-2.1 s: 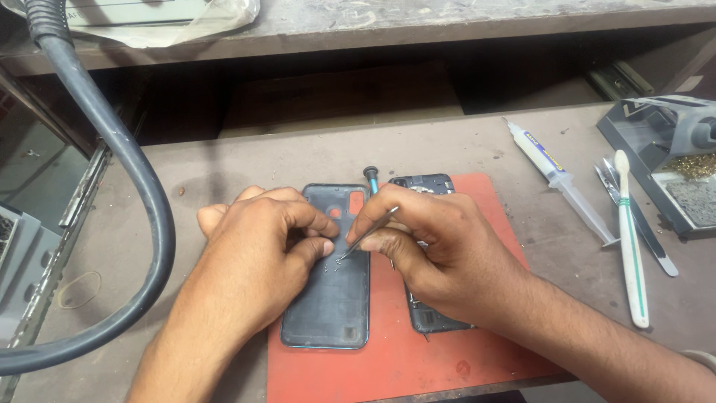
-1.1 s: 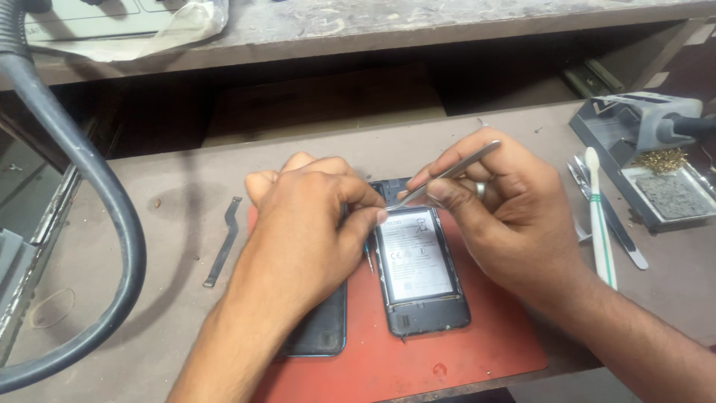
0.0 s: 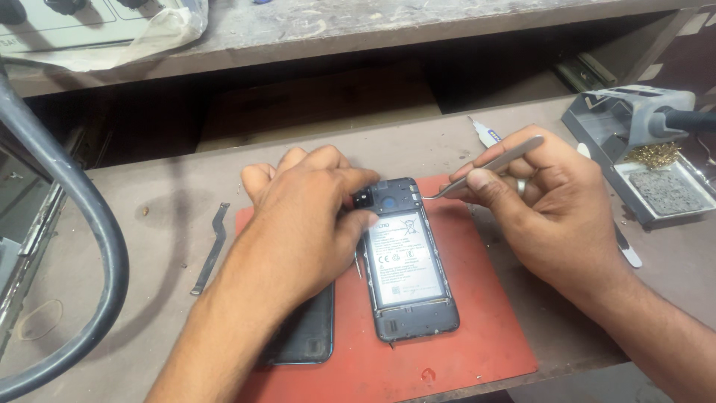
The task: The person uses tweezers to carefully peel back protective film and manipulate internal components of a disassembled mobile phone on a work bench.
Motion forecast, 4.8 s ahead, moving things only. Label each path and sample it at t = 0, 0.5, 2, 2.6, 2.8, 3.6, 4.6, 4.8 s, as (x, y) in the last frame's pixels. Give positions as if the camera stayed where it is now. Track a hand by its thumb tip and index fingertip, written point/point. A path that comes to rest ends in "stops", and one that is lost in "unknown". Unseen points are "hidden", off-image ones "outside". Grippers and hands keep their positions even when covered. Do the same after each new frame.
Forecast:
curved metal tweezers: (488, 168) (444, 155) (467, 148) (466, 146) (465, 146) (468, 143) (468, 143) (476, 142)
left hand: (366, 224)/(375, 181) (394, 262)/(372, 199) (408, 273)/(395, 172) (412, 276)/(404, 180) (409, 276)/(401, 185) (412, 276)/(404, 181) stops
right hand: (476, 174)/(476, 168) (435, 161)/(436, 156) (457, 153)/(460, 146) (457, 153)/(459, 147) (457, 152)/(459, 146) (460, 150)/(461, 143) (459, 149)/(461, 143) (464, 147)/(466, 138)

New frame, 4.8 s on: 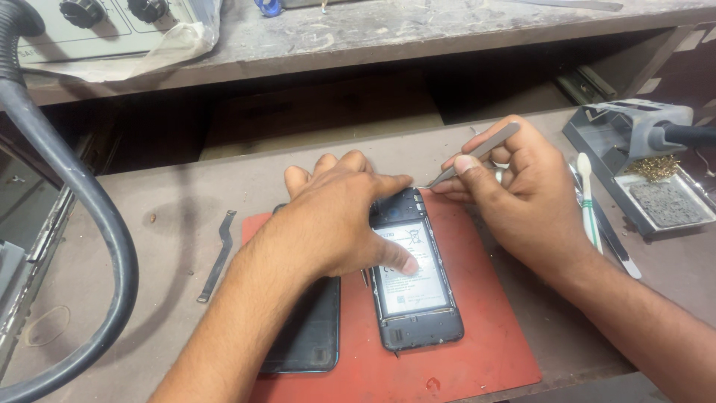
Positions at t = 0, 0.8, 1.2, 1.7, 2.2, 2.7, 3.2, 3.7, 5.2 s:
curved metal tweezers: (474, 154) (519, 157) (550, 148) (623, 154) (605, 182) (511, 206) (471, 215) (466, 215) (343, 256)
opened phone with exposed battery: (409, 268) (421, 273) (434, 275) (461, 267) (447, 272) (427, 266) (411, 267) stops
left hand: (413, 284)/(405, 187) (443, 263)/(383, 201) (460, 284)/(424, 207) (449, 306)/(463, 171) (461, 322)/(474, 184) (401, 313)/(402, 211) (383, 312)/(374, 218) (399, 302)/(389, 218) (279, 271)/(282, 240)
right hand: (463, 159)/(465, 151) (507, 162)/(510, 151) (541, 151)/(545, 141) (608, 154)/(613, 136) (588, 183)/(588, 171) (501, 216)/(496, 204) (462, 229)/(460, 221) (452, 228)/(448, 216) (339, 269)/(336, 268)

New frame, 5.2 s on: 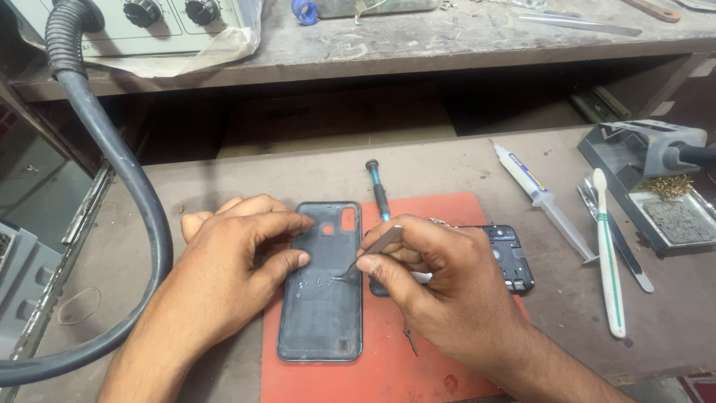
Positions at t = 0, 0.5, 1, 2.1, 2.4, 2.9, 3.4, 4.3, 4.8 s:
curved metal tweezers: (371, 250) (371, 255) (371, 257) (463, 232) (451, 240) (445, 235) (446, 233) (469, 222) (469, 222)
left hand: (306, 262)/(309, 232) (291, 258)/(307, 230) (301, 272)/(312, 254) (396, 262)/(388, 263) (385, 271)/(378, 270) (382, 261)/(386, 261) (371, 260)/(374, 264) (380, 236)/(379, 241) (384, 238)/(382, 243)
right hand: (367, 261)/(365, 260) (370, 262)/(365, 258) (369, 268)/(364, 265) (456, 245)/(453, 230) (443, 253)/(441, 239) (440, 248)/(437, 240) (440, 245)/(437, 236) (461, 234)/(460, 219) (460, 233)/(461, 218)

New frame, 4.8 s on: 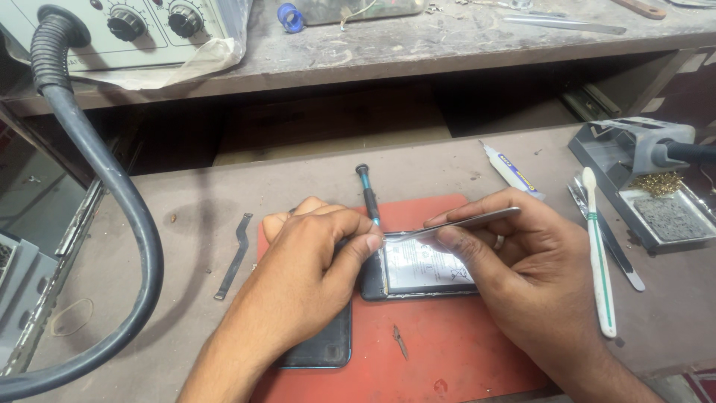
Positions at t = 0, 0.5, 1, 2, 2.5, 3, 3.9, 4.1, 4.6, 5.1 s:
blue and black precision screwdriver: (371, 206) (371, 206) (371, 206) (371, 206) (371, 206) (371, 206) (383, 195) (390, 185) (416, 207) (409, 224)
left hand: (375, 242)/(374, 246) (368, 237)/(375, 231) (367, 239)/(370, 235) (360, 253)/(363, 236) (384, 309)/(361, 236) (383, 310)/(365, 240) (386, 212)/(389, 216) (379, 197)/(391, 208) (392, 193)/(394, 195) (376, 310)/(378, 243)
right hand: (450, 235)/(451, 220) (452, 233)/(454, 217) (451, 233)/(453, 217) (456, 238)/(455, 223) (448, 244)/(447, 236) stops

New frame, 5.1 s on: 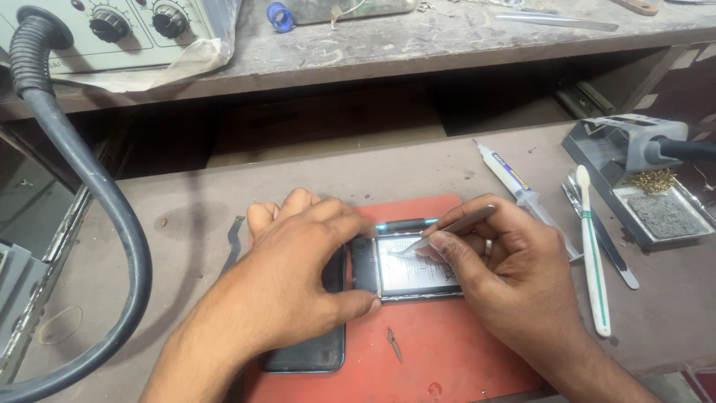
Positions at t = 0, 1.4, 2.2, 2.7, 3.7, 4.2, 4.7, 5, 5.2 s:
curved metal tweezers: (447, 231) (431, 231) (424, 227) (422, 231) (427, 229) (425, 232) stops
left hand: (368, 311)/(370, 243) (364, 299)/(362, 254) (370, 297)/(363, 254) (371, 297)/(370, 260) (369, 298)/(365, 261) (374, 297)/(370, 261) stops
right hand: (441, 241)/(441, 233) (422, 246)/(419, 238) (416, 240)/(416, 236) (414, 241)/(416, 239) (419, 240)/(416, 237) (418, 243)/(416, 240) stops

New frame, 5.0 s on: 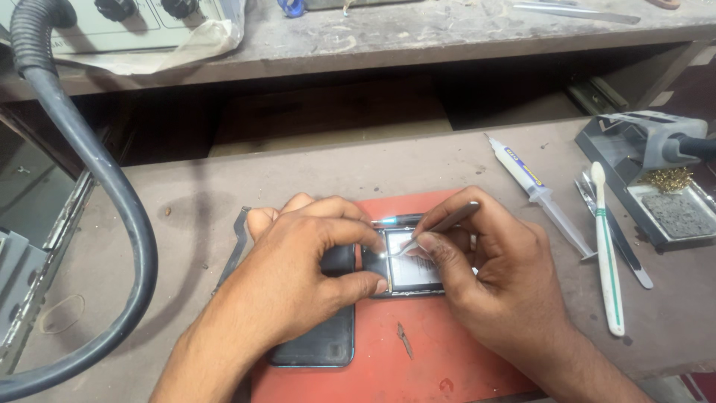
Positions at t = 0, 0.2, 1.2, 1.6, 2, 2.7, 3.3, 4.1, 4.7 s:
curved metal tweezers: (436, 228) (435, 231) (436, 228) (440, 227) (451, 218) (456, 215) (383, 260) (359, 275) (454, 245)
left hand: (380, 295)/(378, 260) (379, 295)/(378, 261) (382, 296)/(378, 262) (379, 299)/(375, 258) (375, 295)/(366, 246) (377, 292)/(367, 245) (300, 282)/(310, 261) (301, 295)/(314, 263) (373, 289)/(377, 267)
right hand: (427, 241)/(425, 236) (426, 242)/(424, 237) (427, 240)/(428, 234) (428, 237)/(430, 231) (436, 230)/(437, 223) (438, 224)/(441, 216) (381, 272)/(373, 266) (355, 281)/(352, 277) (448, 256)/(447, 249)

